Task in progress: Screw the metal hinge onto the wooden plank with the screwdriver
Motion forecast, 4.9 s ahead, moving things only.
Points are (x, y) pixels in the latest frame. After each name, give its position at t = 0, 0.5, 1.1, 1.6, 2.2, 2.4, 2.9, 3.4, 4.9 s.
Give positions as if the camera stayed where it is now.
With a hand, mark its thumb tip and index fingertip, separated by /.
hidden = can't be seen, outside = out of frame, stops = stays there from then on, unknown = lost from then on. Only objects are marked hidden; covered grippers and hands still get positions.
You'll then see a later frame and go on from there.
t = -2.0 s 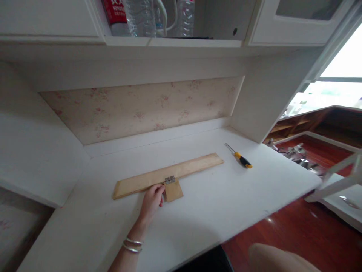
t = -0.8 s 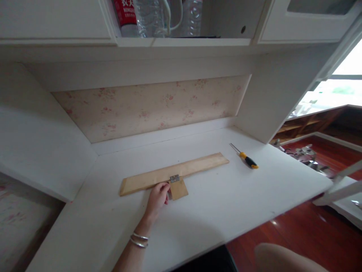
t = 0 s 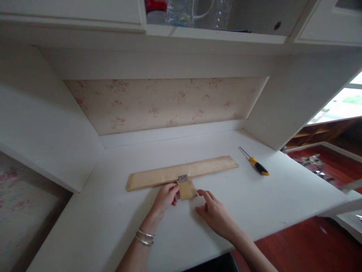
wooden plank with hinged wooden block: (182, 172) (181, 171) (184, 171) (183, 168) (182, 164) stops
left hand: (180, 187)/(182, 191) (172, 180)/(174, 183) (166, 185)/(162, 168) (167, 185)/(159, 168) (165, 182)/(157, 166) stops
right hand: (199, 206)/(197, 193) (193, 182)/(191, 180) (195, 194)/(193, 193) (193, 188)/(191, 184) (192, 191)/(191, 191) (191, 190)/(191, 190) (193, 191)/(191, 188) (192, 188)/(192, 188) (196, 190)/(193, 187)

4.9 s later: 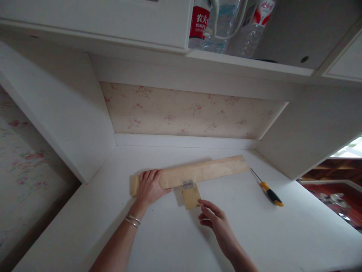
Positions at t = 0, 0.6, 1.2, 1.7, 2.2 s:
wooden plank with hinged wooden block: (189, 174) (189, 174) (191, 169) (204, 156) (222, 153)
left hand: (169, 188)/(164, 172) (170, 189)/(165, 172) (171, 184)/(166, 168) (193, 166)/(186, 154) (212, 158)/(204, 151)
right hand: (203, 206)/(199, 202) (204, 206)/(200, 203) (233, 209)/(229, 208) (273, 209)/(270, 210) (269, 208)/(266, 209)

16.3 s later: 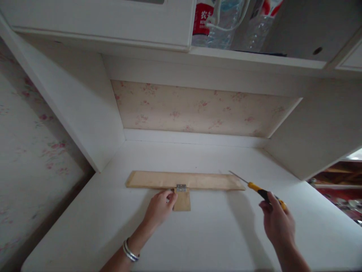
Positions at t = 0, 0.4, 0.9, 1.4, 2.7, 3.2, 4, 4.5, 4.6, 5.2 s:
yellow and black screwdriver: hidden (217, 197) (197, 175) (193, 169) (206, 167) (201, 168) (199, 169) stops

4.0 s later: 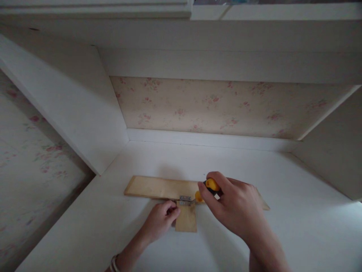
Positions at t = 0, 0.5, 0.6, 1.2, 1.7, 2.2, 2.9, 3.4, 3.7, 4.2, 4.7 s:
yellow and black screwdriver: (206, 190) (205, 190) (205, 190) (204, 190) (205, 190) (204, 189) (200, 187) (200, 185) (199, 185) (198, 185) (203, 181)
left hand: (180, 209)/(178, 215) (179, 208)/(178, 216) (180, 209)/(178, 216) (180, 209)/(178, 217) (180, 209)/(178, 216) (179, 209)/(178, 216) (180, 208)/(177, 216) (179, 208)/(177, 216) (180, 208)/(178, 216) (181, 200)/(179, 213) (183, 202)/(180, 213)
right hand: (202, 185)/(209, 185) (203, 185)/(208, 183) (203, 185)/(208, 183) (202, 186)/(208, 184) (204, 185)/(209, 184) (204, 184)/(207, 180) (199, 187)/(200, 177) (195, 186)/(203, 181) (198, 186)/(200, 175) (193, 186)/(201, 179) (196, 179)/(205, 169)

